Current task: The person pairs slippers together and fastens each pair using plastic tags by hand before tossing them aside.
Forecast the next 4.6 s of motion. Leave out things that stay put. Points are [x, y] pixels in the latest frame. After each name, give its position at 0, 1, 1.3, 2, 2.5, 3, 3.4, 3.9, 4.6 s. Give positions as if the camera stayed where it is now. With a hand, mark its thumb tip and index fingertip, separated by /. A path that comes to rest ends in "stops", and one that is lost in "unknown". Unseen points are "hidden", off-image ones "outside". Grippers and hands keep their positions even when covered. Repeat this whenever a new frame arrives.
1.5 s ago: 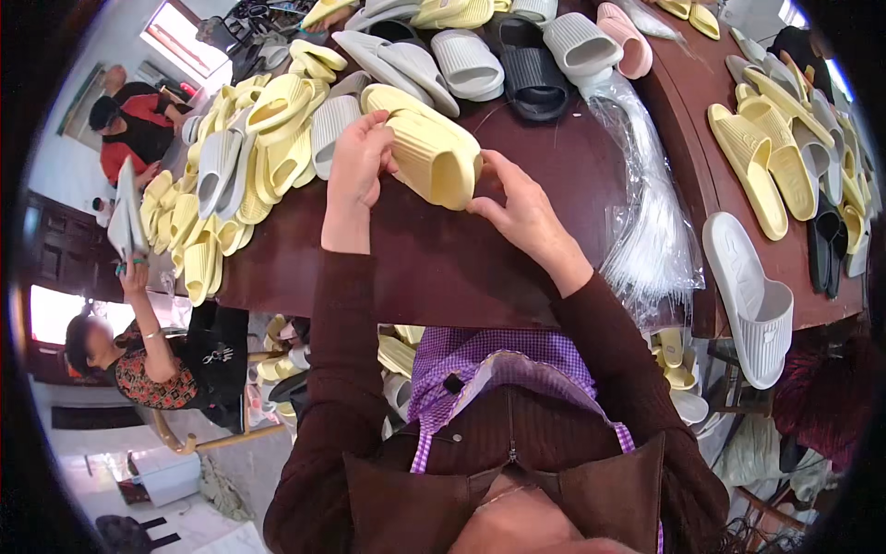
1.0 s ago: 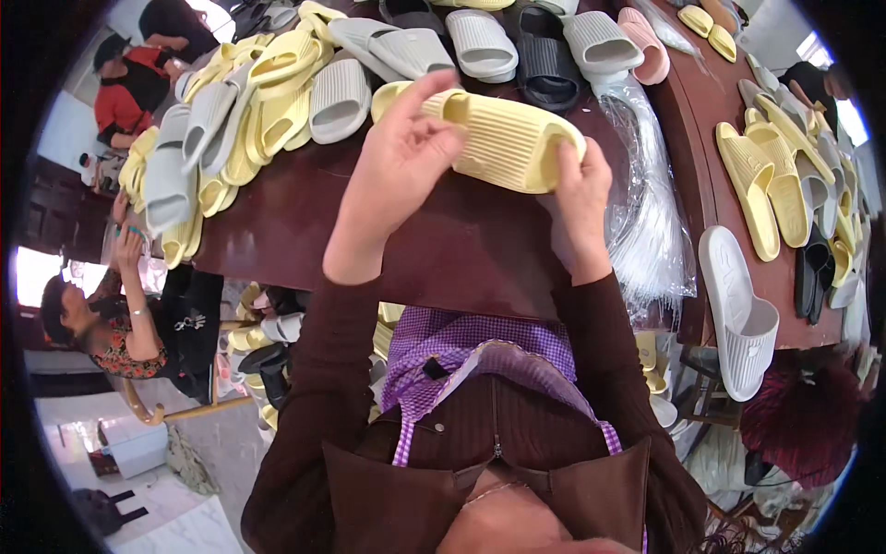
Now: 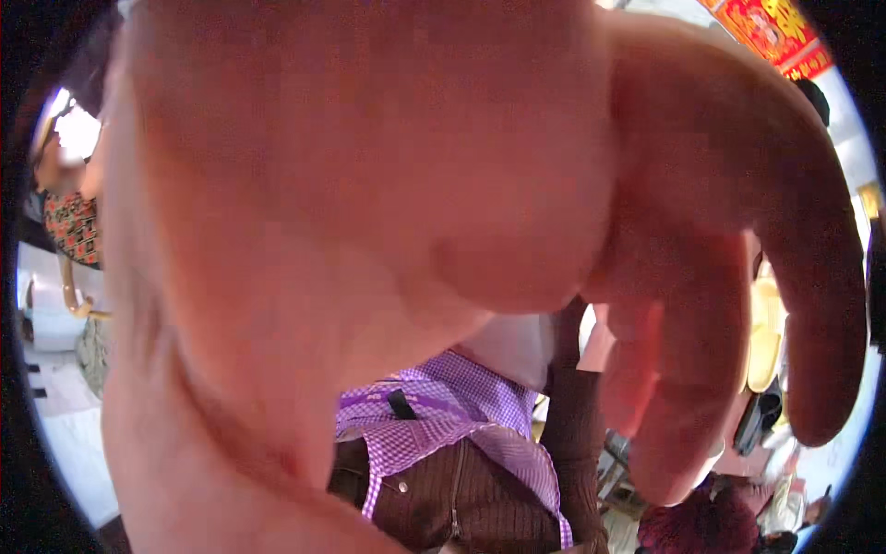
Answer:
yellow ribbed slipper: hidden [490, 247] [561, 343] [543, 279] stops
yellow ribbed slipper: hidden [368, 162] [329, 207] [477, 217] stops
thin clear plastic tag fastener: hidden hidden hidden hidden hidden [620, 317] [531, 382] [572, 351] [544, 306]
left hand: [438, 62]/outside [310, 147]/[324, 151] [260, 132]/[279, 128] [594, 298]/[598, 277] [631, 312]/[617, 312] [624, 310]/[619, 312] [561, 339]/[554, 343] [566, 359]/[555, 365] [553, 302]/[565, 293]
right hand: [621, 247]/[611, 240] [581, 280]/[575, 265] [660, 297]/[654, 278] [673, 328]/[677, 315] [645, 339]/[651, 326] [640, 337]/[646, 325] [643, 338]/[650, 326] [586, 342]/[588, 325] [556, 354]/[552, 334]

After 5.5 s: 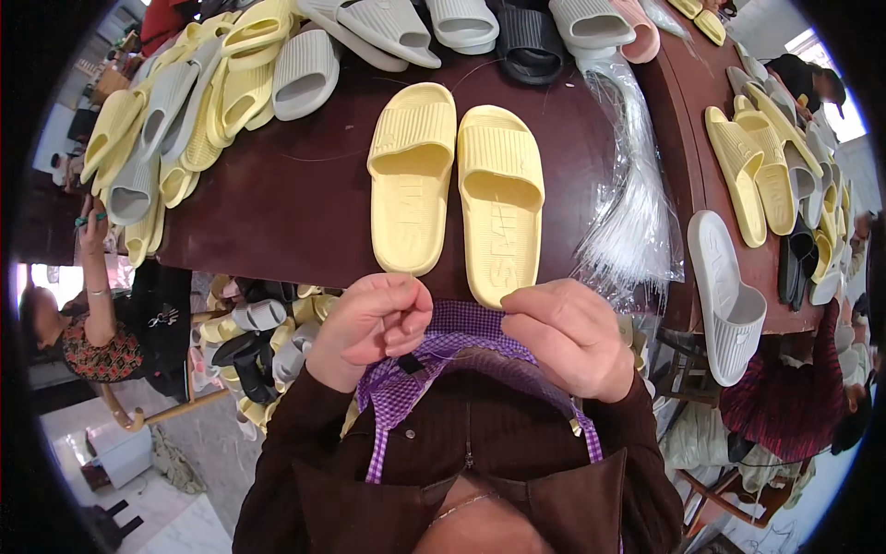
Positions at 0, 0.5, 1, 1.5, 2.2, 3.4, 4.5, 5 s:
thin clear plastic tag fastener: [464, 307] [451, 300] [455, 300] [473, 243] [509, 158] [447, 110] [425, 111] [457, 70]
left hand: [406, 279]/[417, 304] [415, 292]/[428, 310] [407, 266]/[422, 281] [434, 224]/[453, 235] [450, 188]/[465, 197] [453, 148]/[451, 147] [440, 154]/[443, 165] [441, 68]/[448, 67]
right hand: [529, 330]/[520, 315] [505, 329]/[493, 318] [498, 296]/[491, 286] [515, 221]/[511, 216] [541, 114]/[553, 121] [444, 85]/[443, 83] [422, 81]/[426, 80] [466, 63]/[465, 62]

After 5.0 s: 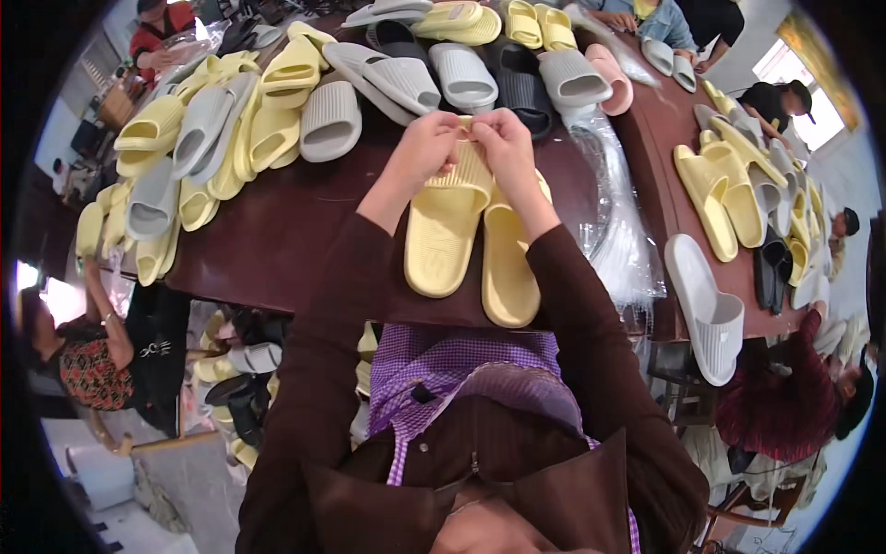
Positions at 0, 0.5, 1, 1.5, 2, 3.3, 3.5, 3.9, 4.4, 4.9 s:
yellow ribbed slipper: [512, 252] [512, 252] [512, 252] [512, 252] [512, 252] [518, 237] [514, 227] [574, 171] [759, 199] [767, 240]
yellow ribbed slipper: [447, 211] [447, 211] [447, 211] [447, 211] [447, 211] [447, 211] [450, 223] [507, 212] [735, 217] [743, 251]
thin clear plastic tag fastener: [467, 130] [464, 141] [461, 149] [458, 155] [460, 153] hidden hidden hidden hidden hidden
left hand: [455, 128]/[459, 127] [457, 144]/[459, 144] [453, 144]/[454, 144] [454, 146]/[454, 146] [454, 146]/[456, 146] [415, 138]/[417, 135] [424, 148]/[426, 150] [417, 135]/[422, 135] [403, 132]/[402, 134] [420, 110]/[407, 113]
right hand: [474, 124]/[473, 123] [481, 132]/[479, 132] [474, 151]/[473, 148] [469, 159]/[470, 155] [470, 157]/[472, 155] [496, 234]/[505, 228] [470, 220]/[495, 214] [542, 179]/[551, 165] [782, 212]/[787, 192] [687, 245]/[687, 214]

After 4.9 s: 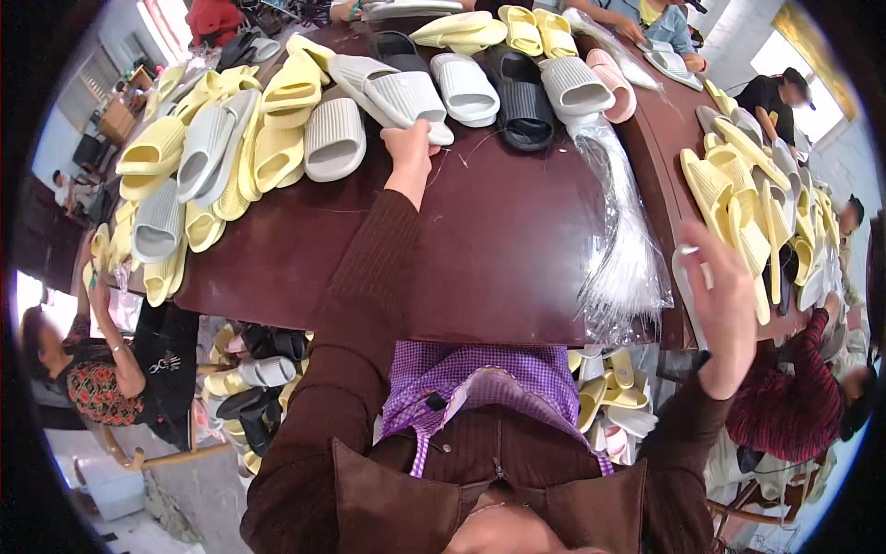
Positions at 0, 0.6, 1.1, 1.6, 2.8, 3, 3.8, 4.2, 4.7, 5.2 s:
gray ribbed slipper: [407, 102] [468, 210] [490, 293] [559, 282] [511, 241] stops
gray ribbed slipper: [363, 86] [446, 114] [399, 242] [330, 244] [404, 231] stops
thin clear plastic tag fastener: hidden hidden hidden hidden hidden hidden [574, 285] [579, 331] [561, 252] [585, 285]
left hand: [429, 121]/[416, 124] [463, 272]/[456, 230] [349, 222]/[365, 211] [246, 234]/[252, 221] [571, 289]/[567, 272] [565, 290]/[556, 278] [565, 288]/[555, 285] [558, 338]/[548, 341] [495, 204]/[527, 245] [545, 278]/[559, 293]
right hand: [697, 255]/[696, 224] [512, 274]/[517, 237] [555, 303]/[543, 277] [648, 263]/[645, 247] [632, 263]/[633, 251] [616, 268]/[617, 255] [619, 269]/[617, 255] [601, 278]/[597, 265] [593, 288]/[584, 280] [622, 249]/[617, 247]

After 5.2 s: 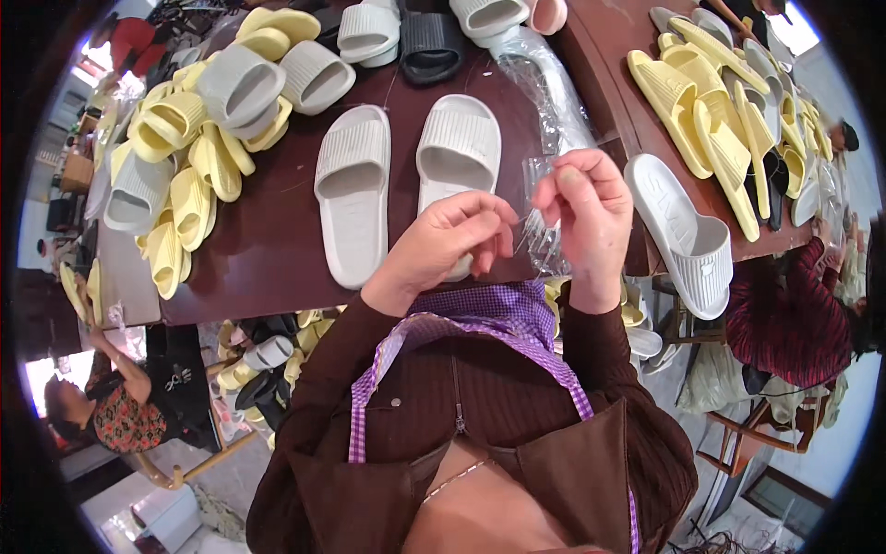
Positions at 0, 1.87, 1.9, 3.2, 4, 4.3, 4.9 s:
gray ribbed slipper: [458, 173] [458, 173] [458, 173] [438, 211] stops
thin clear plastic tag fastener: [530, 212] [465, 149] [465, 149] [409, 224] [367, 144] [375, 140] [408, 99]
left hand: [488, 212]/[508, 224] [456, 201]/[444, 206] [457, 200]/[445, 204] [390, 246]/[385, 247] [384, 186]/[383, 182] [383, 187]/[382, 182] [410, 109]/[414, 107]
right hand: [562, 170]/[555, 168] [486, 98]/[504, 103] [485, 98]/[501, 101] [444, 121]/[449, 117] [358, 120]/[354, 118] [371, 113]/[371, 113] [409, 90]/[406, 85]

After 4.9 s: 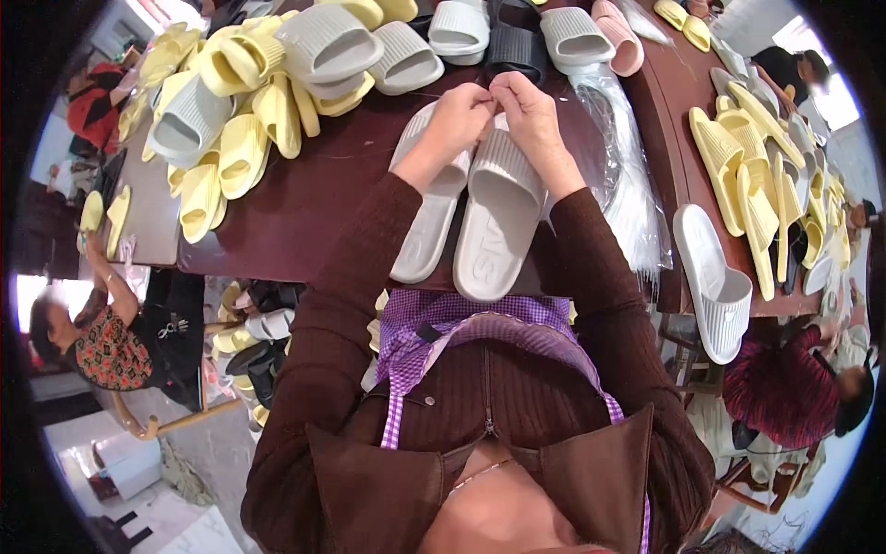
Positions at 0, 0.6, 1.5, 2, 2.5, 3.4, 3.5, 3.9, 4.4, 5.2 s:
gray ribbed slipper: [498, 208] [498, 208] [498, 208] [498, 208] [501, 213] [754, 113] [770, 139] [730, 102] stops
gray ribbed slipper: [429, 205] [429, 205] [429, 205] [429, 205] [429, 205] [725, 88] [758, 108] [785, 145] stops
gray ribbed slipper: [328, 44] [328, 44] [328, 44] [328, 44] [328, 44] [328, 44] [328, 44] [318, 41] [441, 124] [479, 207]
gray ribbed slipper: [335, 86] [335, 86] [335, 86] [335, 86] [335, 86] [335, 86] [335, 86] [286, 43] [392, 68] [330, 167]
thin clear plastic tag fastener: [493, 100] [503, 109] [505, 117] [507, 123] hidden hidden hidden hidden hidden hidden
left hand: [492, 109]/[495, 109] [492, 109]/[495, 112] [502, 114]/[503, 114] [503, 119]/[506, 118] [378, 161]/[378, 155] [408, 155]/[417, 155] [413, 151]/[423, 150] [344, 61]/[366, 62] [468, 181]/[485, 190] [259, 169]/[274, 163]
right hand: [496, 92]/[494, 86] [512, 117]/[509, 112] [510, 124]/[513, 123] [515, 124]/[516, 122] [480, 225]/[489, 206] [774, 109]/[777, 110] [799, 128]/[803, 122] [628, 43]/[630, 30] [498, 161]/[489, 153] [572, 236]/[566, 217]

